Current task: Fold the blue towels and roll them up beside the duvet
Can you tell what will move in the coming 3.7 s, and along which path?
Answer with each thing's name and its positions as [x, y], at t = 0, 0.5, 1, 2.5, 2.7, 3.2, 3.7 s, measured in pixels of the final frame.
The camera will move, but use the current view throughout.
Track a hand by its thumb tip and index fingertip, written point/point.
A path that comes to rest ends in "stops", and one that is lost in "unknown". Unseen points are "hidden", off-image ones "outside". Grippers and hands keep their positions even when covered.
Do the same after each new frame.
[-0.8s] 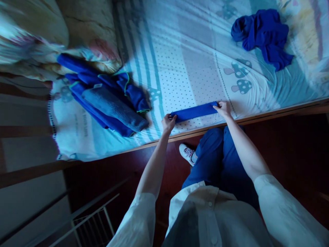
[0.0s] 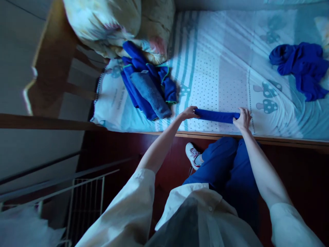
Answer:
blue towel: [217, 117] [197, 95] [174, 89] [171, 97] stops
left hand: [198, 117]/[198, 113] [188, 94]/[181, 80] [184, 109]/[178, 106] [210, 140]/[213, 140] [227, 130]/[230, 130] [229, 128]/[230, 126] [229, 128]/[232, 124]
right hand: [231, 116]/[236, 107] [184, 102]/[190, 96] [147, 96]/[159, 90] [214, 134]/[216, 128] [248, 131]/[248, 127] [286, 114]/[287, 109] [287, 99]/[286, 98]

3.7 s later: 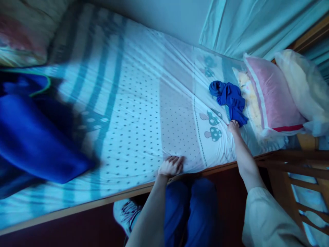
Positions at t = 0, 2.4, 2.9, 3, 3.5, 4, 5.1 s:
blue towel: [234, 103] outside outside outside hidden hidden hidden
left hand: [180, 163]/[184, 157] outside outside outside unknown

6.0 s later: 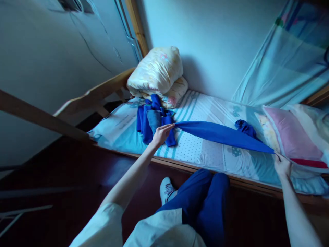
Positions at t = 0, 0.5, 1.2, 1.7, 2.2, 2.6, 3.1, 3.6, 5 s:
blue towel: [224, 135] [207, 147] [208, 158] stops
left hand: [170, 128]/[175, 126] [171, 154]/[176, 152] [184, 153]/[187, 147] [194, 157]/[196, 148] [195, 157]/[196, 148] [194, 157]/[195, 149] [194, 155]/[196, 148] [193, 146]/[193, 140] [195, 147]/[195, 140]
right hand: [275, 154]/[272, 152] [246, 167]/[243, 165] [240, 166]/[237, 162] [197, 151]/[196, 144] [225, 153]/[228, 148] [237, 155]/[240, 151] stops

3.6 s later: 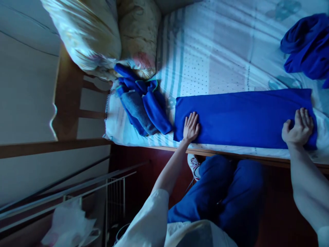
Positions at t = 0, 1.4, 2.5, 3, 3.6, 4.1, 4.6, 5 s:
blue towel: [239, 119] [239, 119] [239, 119] [239, 119] [239, 119] [229, 120] [225, 118] [220, 117]
left hand: [198, 123]/[197, 113] [202, 123]/[200, 112] [203, 127]/[202, 114] stops
right hand: [284, 123]/[294, 110] [287, 121]/[294, 109] [218, 113]/[218, 101] [293, 96]/[304, 88] [323, 130]/[323, 128] [306, 114]/[316, 118] [305, 131]/[321, 128] [307, 147]/[321, 140]

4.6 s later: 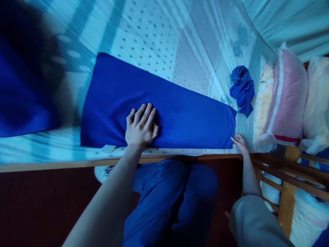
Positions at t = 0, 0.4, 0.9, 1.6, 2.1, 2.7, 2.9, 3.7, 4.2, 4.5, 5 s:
blue towel: [175, 115] [173, 114] [172, 114] [172, 114] [172, 114] [188, 119] [187, 116] [202, 132] [283, 244] hidden hidden
left hand: [157, 125]/[157, 107] [156, 124]/[157, 107] [156, 125]/[157, 108] [157, 124]/[157, 107] [157, 125]/[157, 106] [156, 120]/[158, 109] [180, 107]/[182, 103] unknown
right hand: [230, 136]/[233, 135] [228, 146]/[232, 141] [228, 111]/[233, 107] [189, 147]/[186, 147] [184, 143]/[182, 147] [182, 138]/[180, 148] [180, 140]/[178, 148] [206, 171]/[194, 170] outside unknown

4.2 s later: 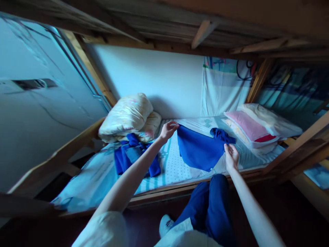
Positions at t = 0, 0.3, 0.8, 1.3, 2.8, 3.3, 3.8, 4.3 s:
blue towel: [200, 148] [195, 147] [189, 158] [185, 163] [185, 160] [184, 161] [184, 163] [184, 164]
left hand: [181, 125]/[177, 126] [170, 122]/[167, 120] [157, 144]/[158, 142] [165, 143]/[164, 144] [168, 176]/[165, 176] [169, 175]/[167, 175] [170, 155]/[170, 157] [172, 148]/[172, 150]
right hand: [224, 143]/[225, 144] [225, 130]/[227, 129] [215, 147]/[217, 146] [201, 142]/[203, 141] [201, 173]/[199, 173] [198, 170]/[197, 170] [195, 157]/[195, 156] [195, 148]/[195, 147]

